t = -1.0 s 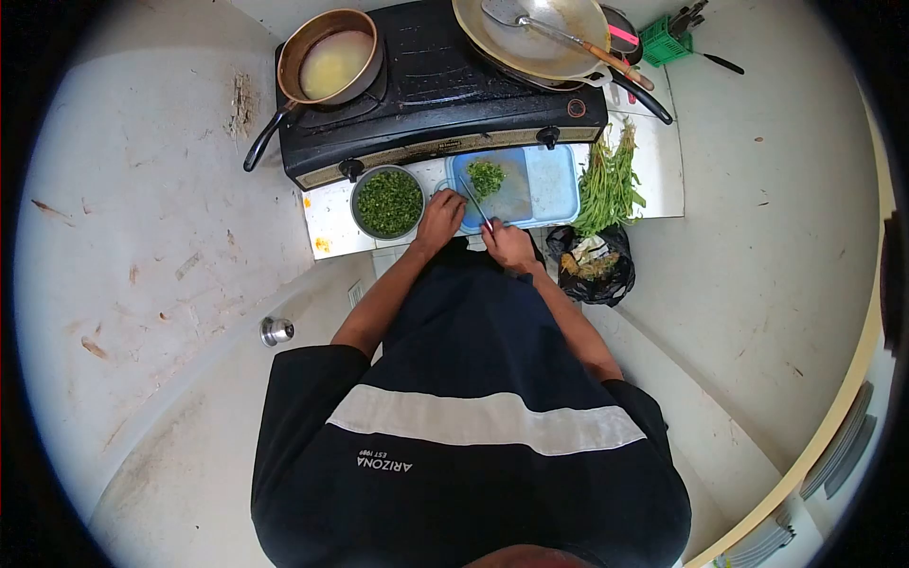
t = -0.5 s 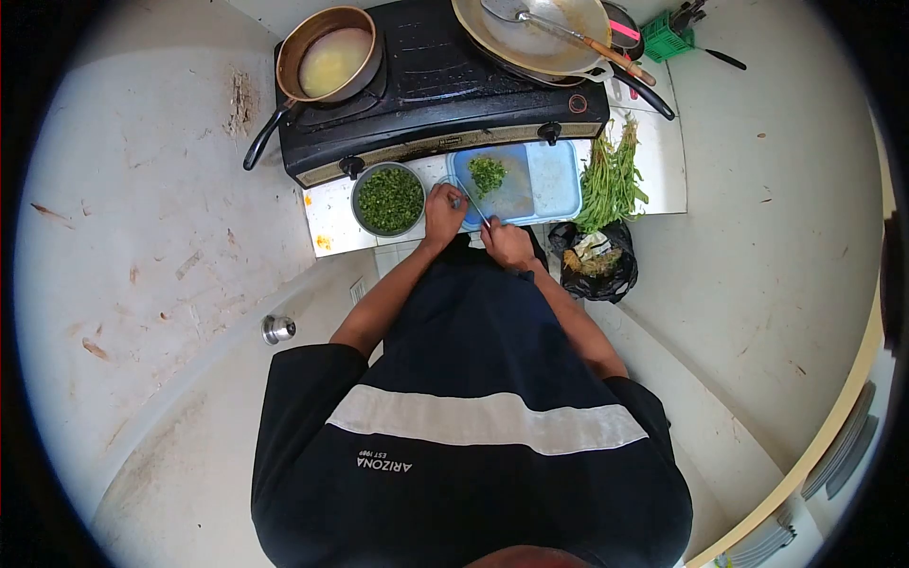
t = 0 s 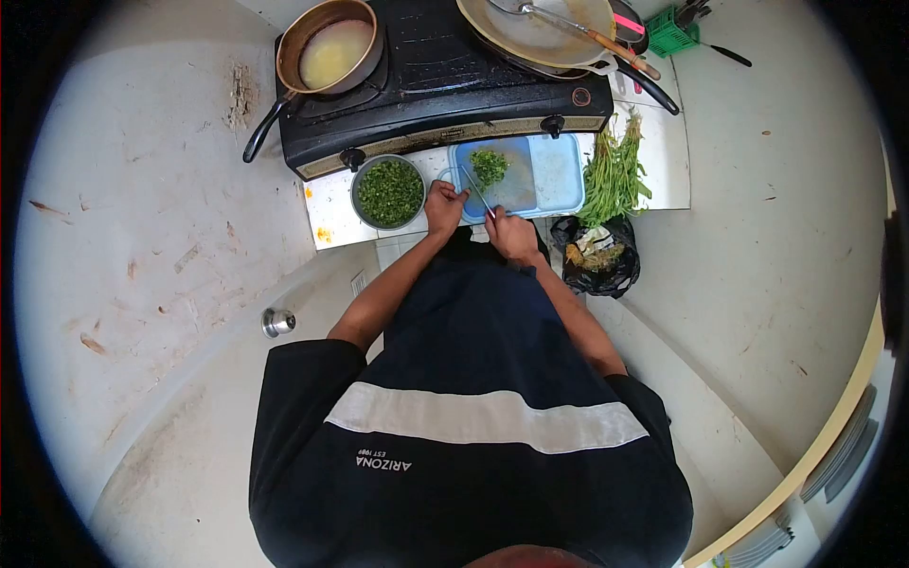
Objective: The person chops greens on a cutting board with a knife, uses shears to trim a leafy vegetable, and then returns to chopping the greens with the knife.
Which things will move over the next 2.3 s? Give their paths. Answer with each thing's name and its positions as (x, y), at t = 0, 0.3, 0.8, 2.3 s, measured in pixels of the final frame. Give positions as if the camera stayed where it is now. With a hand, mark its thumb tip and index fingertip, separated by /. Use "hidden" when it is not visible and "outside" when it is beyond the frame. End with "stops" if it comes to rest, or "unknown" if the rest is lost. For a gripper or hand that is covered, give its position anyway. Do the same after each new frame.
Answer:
left hand: (468, 187)/(452, 185) (467, 187)/(452, 185) (467, 188)/(452, 185) (479, 198)/(486, 177)

